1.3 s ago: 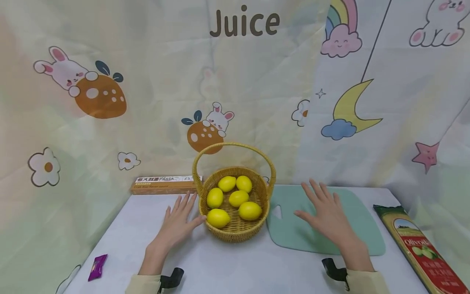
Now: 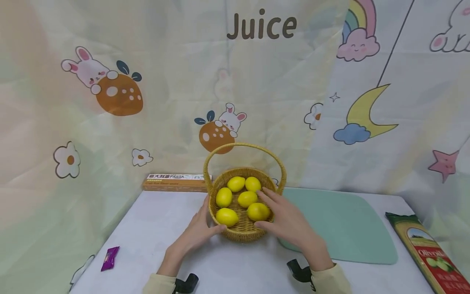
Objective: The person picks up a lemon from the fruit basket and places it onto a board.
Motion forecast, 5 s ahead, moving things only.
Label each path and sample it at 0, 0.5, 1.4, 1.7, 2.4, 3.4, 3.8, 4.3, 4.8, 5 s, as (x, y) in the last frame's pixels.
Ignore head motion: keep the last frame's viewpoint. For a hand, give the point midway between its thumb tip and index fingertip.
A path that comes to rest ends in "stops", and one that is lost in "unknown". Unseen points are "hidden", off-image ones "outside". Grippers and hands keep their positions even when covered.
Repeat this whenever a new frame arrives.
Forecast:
yellow lemon: (258, 212) (256, 211) (254, 213) (253, 211) (265, 207) (299, 197) (297, 197) stops
right hand: (257, 209) (253, 209) (258, 215) (256, 211) (267, 210) (302, 198) (300, 198) stops

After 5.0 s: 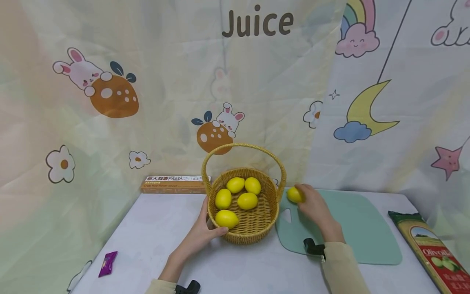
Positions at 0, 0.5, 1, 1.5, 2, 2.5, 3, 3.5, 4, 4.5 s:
right hand: (302, 195) (301, 190) (298, 181) (292, 178) (267, 194) (249, 207) (235, 217) (226, 223) (229, 226) (233, 223)

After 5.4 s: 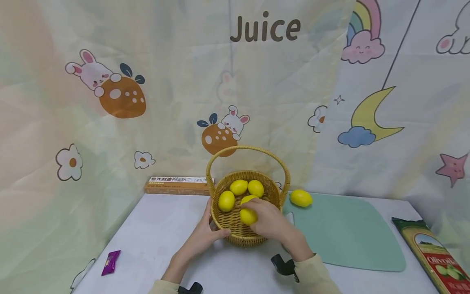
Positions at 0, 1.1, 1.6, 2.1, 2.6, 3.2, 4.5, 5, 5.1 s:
yellow lemon: (248, 216) (285, 203) (302, 200) (313, 197) (321, 199) (323, 203) stops
right hand: (248, 218) (284, 204) (302, 200) (314, 198) (323, 199) (327, 204) (324, 196) (320, 190) (318, 191)

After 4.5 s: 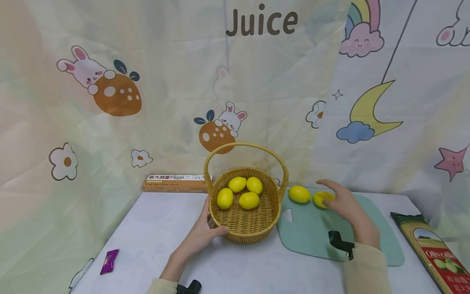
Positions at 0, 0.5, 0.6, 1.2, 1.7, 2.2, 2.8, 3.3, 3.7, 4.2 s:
yellow lemon: (249, 200) (249, 200) (249, 200) (249, 200) (249, 200) (249, 200) (249, 200) (246, 203) (247, 212) (250, 212)
right hand: (323, 192) (318, 187) (316, 187) (295, 192) (283, 197) (259, 205) (247, 205) (248, 208) (250, 213) (253, 212)

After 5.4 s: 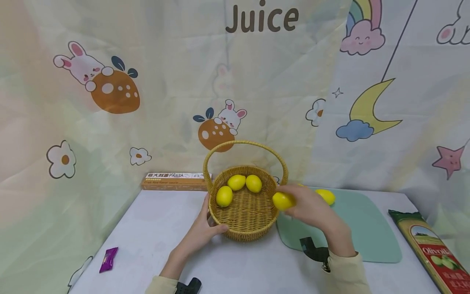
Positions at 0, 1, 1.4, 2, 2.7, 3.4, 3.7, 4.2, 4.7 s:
yellow lemon: (283, 201) (297, 204) (298, 207) (298, 206) (300, 210) stops
right hand: (283, 202) (299, 206) (300, 209) (300, 207) (303, 203) (295, 198) (288, 200) (274, 204) (258, 206)

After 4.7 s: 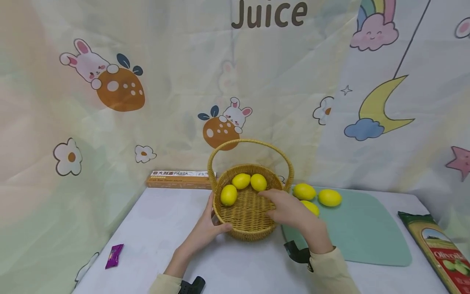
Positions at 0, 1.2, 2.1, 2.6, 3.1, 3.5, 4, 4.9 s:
yellow lemon: (228, 195) (228, 195) (228, 197) (232, 201) (232, 213) (239, 221) (241, 219) (283, 205)
right hand: (263, 205) (233, 211) (228, 201) (232, 202) (231, 214) (236, 223) (241, 223) (283, 206)

